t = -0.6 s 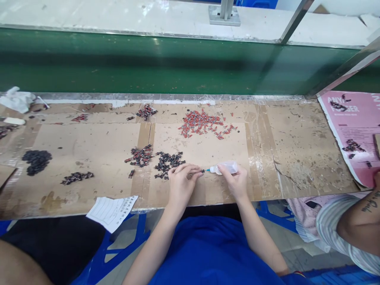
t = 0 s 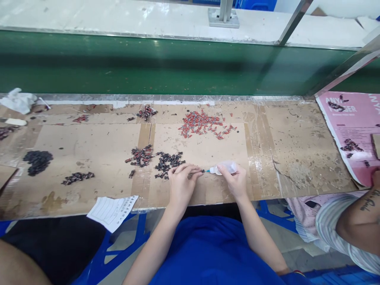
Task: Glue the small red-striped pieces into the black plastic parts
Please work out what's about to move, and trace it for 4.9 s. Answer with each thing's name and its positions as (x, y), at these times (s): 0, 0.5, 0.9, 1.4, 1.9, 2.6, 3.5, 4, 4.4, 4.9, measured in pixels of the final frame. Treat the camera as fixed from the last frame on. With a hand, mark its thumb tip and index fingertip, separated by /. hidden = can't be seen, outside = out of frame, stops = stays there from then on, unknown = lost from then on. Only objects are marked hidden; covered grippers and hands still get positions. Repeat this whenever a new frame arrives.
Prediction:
clear glue bottle with teal nozzle: (224, 169) (234, 164) (234, 164) (234, 164) (234, 164) (234, 164) (236, 172) (244, 159) (240, 159) (226, 163)
small black plastic part: (202, 171) (198, 168) (201, 170) (198, 164) (195, 163) (196, 163) hidden hidden hidden hidden
small red-striped piece: hidden hidden (235, 129) (208, 152) (197, 163) (197, 163) hidden hidden hidden hidden
left hand: (199, 172)/(200, 172) (196, 169)/(198, 169) (199, 172)/(201, 172) (196, 167)/(197, 164) (194, 166)/(194, 164) (198, 167)/(195, 164) (148, 150)/(150, 150) (180, 151)/(182, 155) (203, 168)/(205, 170) (199, 168)/(201, 167)
right hand: (218, 166)/(219, 170) (238, 146)/(241, 144) (234, 128)/(236, 128) (210, 151)/(205, 151) (198, 163)/(195, 163) (197, 164)/(196, 164) (230, 178)/(228, 164) (242, 162)/(239, 155) (237, 161)/(239, 159) (223, 160)/(225, 166)

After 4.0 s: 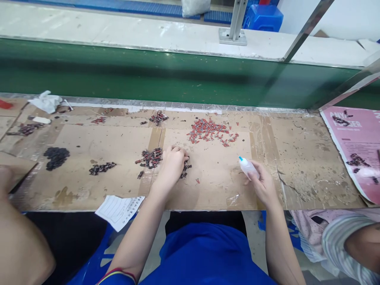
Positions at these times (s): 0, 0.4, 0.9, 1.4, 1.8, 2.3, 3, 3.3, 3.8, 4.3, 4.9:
clear glue bottle with teal nozzle: (249, 168) (246, 167) (231, 171) (229, 170) (229, 171) (228, 171) (234, 170) stops
small black plastic part: hidden (211, 173) (207, 171) (206, 173) (207, 172) (207, 172) (207, 171) (205, 170) (202, 168) (206, 166) (207, 169)
small red-striped piece: hidden hidden hidden hidden hidden hidden hidden (223, 144) (225, 143) (207, 166) (207, 169)
left hand: (186, 156)/(188, 160) (208, 174)/(210, 176) (204, 174)/(206, 173) (203, 173)/(206, 175) (204, 173)/(207, 175) (203, 173)/(207, 175) (202, 172)/(204, 173) (201, 171)/(205, 171) (199, 169)/(201, 168) (205, 170)/(205, 167) (207, 174)/(206, 171)
right hand: (246, 170)/(243, 163) (242, 169)/(243, 168) (228, 167)/(230, 174) (224, 168)/(225, 172) (225, 168)/(225, 172) (225, 168)/(224, 172) (238, 158)/(242, 154) (226, 144)/(223, 145) (226, 144)/(222, 143) (209, 166)/(207, 166) (209, 170)/(207, 172)

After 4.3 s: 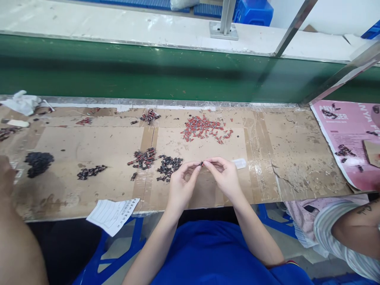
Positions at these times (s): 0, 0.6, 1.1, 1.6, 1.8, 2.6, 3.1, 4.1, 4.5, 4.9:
clear glue bottle with teal nozzle: (237, 164) (237, 164) (237, 164) (233, 166) (233, 165) (234, 164) (225, 166) (224, 167) (229, 166) (233, 165)
small black plastic part: (201, 163) (202, 166) (204, 174) hidden hidden hidden hidden hidden hidden hidden
small red-striped piece: (202, 163) (203, 166) (205, 174) hidden hidden hidden hidden hidden hidden hidden
small black plastic part: hidden hidden hidden hidden hidden (203, 167) (203, 167) (203, 166) (203, 166) (194, 163)
left hand: (200, 168)/(201, 165) (203, 172)/(201, 168) (205, 177)/(203, 174) (154, 153)/(157, 154) (166, 152)/(168, 157) (202, 167)/(204, 170) (199, 167)/(202, 168) (200, 168)/(202, 170) (199, 168)/(201, 170) (190, 164)/(190, 164)
right hand: (204, 163)/(203, 163) (205, 167)/(203, 169) (204, 176)/(204, 175) (231, 171)/(227, 158) (233, 168)/(230, 161) (231, 160)/(229, 161) (221, 163)/(221, 167) (220, 163)/(219, 166) (226, 162)/(224, 166) (224, 162)/(236, 152)

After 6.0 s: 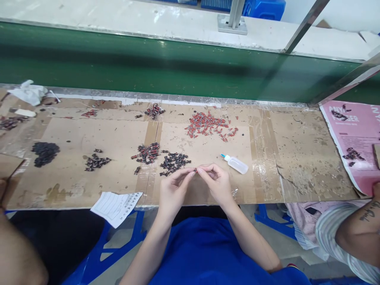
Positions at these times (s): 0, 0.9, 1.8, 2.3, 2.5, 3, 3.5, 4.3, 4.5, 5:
clear glue bottle with teal nozzle: (236, 164) (236, 164) (236, 163) (246, 164) (239, 165) (230, 170) (229, 169) (232, 168) (234, 162) (236, 160)
small black plastic part: (195, 169) (201, 176) hidden hidden hidden hidden hidden hidden hidden hidden
small red-striped piece: (197, 169) (201, 176) hidden hidden hidden hidden hidden hidden hidden hidden
small black plastic part: hidden hidden hidden (207, 171) (207, 170) (206, 169) (206, 169) (206, 169) (202, 165) (198, 158)
left hand: (196, 173)/(194, 171) (202, 179)/(200, 177) (170, 152)/(174, 154) (204, 170)/(207, 172) (205, 170)/(206, 170) (203, 170)/(205, 171) (203, 169)/(205, 171) (203, 169)/(204, 171) (198, 166)/(200, 167) (195, 161)/(196, 159)
right hand: (198, 170)/(199, 172) (203, 177)/(207, 173) (232, 167)/(233, 158) (241, 162)/(240, 162) (235, 161)/(234, 166) (224, 167)/(225, 172) (224, 167)/(224, 171) (225, 165)/(226, 166) (232, 155)/(246, 145) (225, 140)/(224, 142)

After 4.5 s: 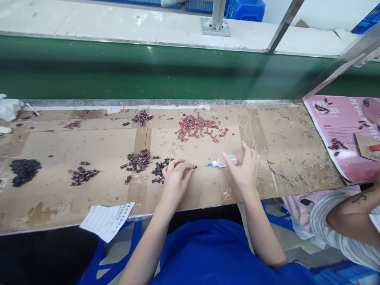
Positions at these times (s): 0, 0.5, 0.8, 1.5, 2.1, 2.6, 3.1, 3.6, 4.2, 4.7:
clear glue bottle with teal nozzle: (225, 162) (227, 159) (227, 159) (227, 159) (224, 160) (226, 159) (237, 161) (224, 166) (220, 169) (220, 169)
small black plastic part: (195, 167) (190, 160) (192, 161) (195, 166) hidden hidden hidden hidden hidden hidden
small red-striped piece: hidden (215, 139) (194, 162) (196, 166) hidden hidden hidden hidden hidden hidden
left hand: (191, 169)/(193, 170) (187, 164)/(188, 162) (190, 164)/(192, 162) (194, 169)/(194, 166) (145, 154)/(150, 154) (165, 156)/(174, 157) (201, 171)/(204, 173) (196, 173)/(199, 171) stops
right hand: (223, 155)/(237, 144) (217, 140)/(216, 142) (198, 163)/(191, 164) (197, 168)/(194, 169) (221, 167)/(221, 155) (226, 161)/(225, 155) (236, 161)/(236, 157) (221, 164)/(222, 165) (216, 167)/(216, 171) (217, 167)/(217, 170)

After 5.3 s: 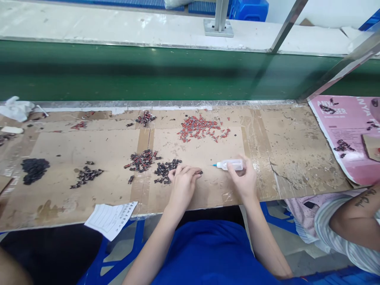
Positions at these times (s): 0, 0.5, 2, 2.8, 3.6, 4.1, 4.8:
clear glue bottle with teal nozzle: (231, 165) (228, 167) (228, 167) (232, 165) (229, 165) (221, 165) (220, 165)
small red-striped piece: hidden (214, 138) (203, 171) hidden hidden hidden hidden
left hand: (196, 173)/(201, 173) (195, 173)/(199, 172) (203, 175)/(200, 171) (161, 157)/(164, 158) (197, 168)/(200, 167) stops
right hand: (227, 164)/(236, 156) (216, 141)/(214, 141) (203, 172)/(200, 172) (228, 171)/(226, 162) (228, 164)/(227, 167) (219, 163)/(217, 165) (218, 163)/(216, 165)

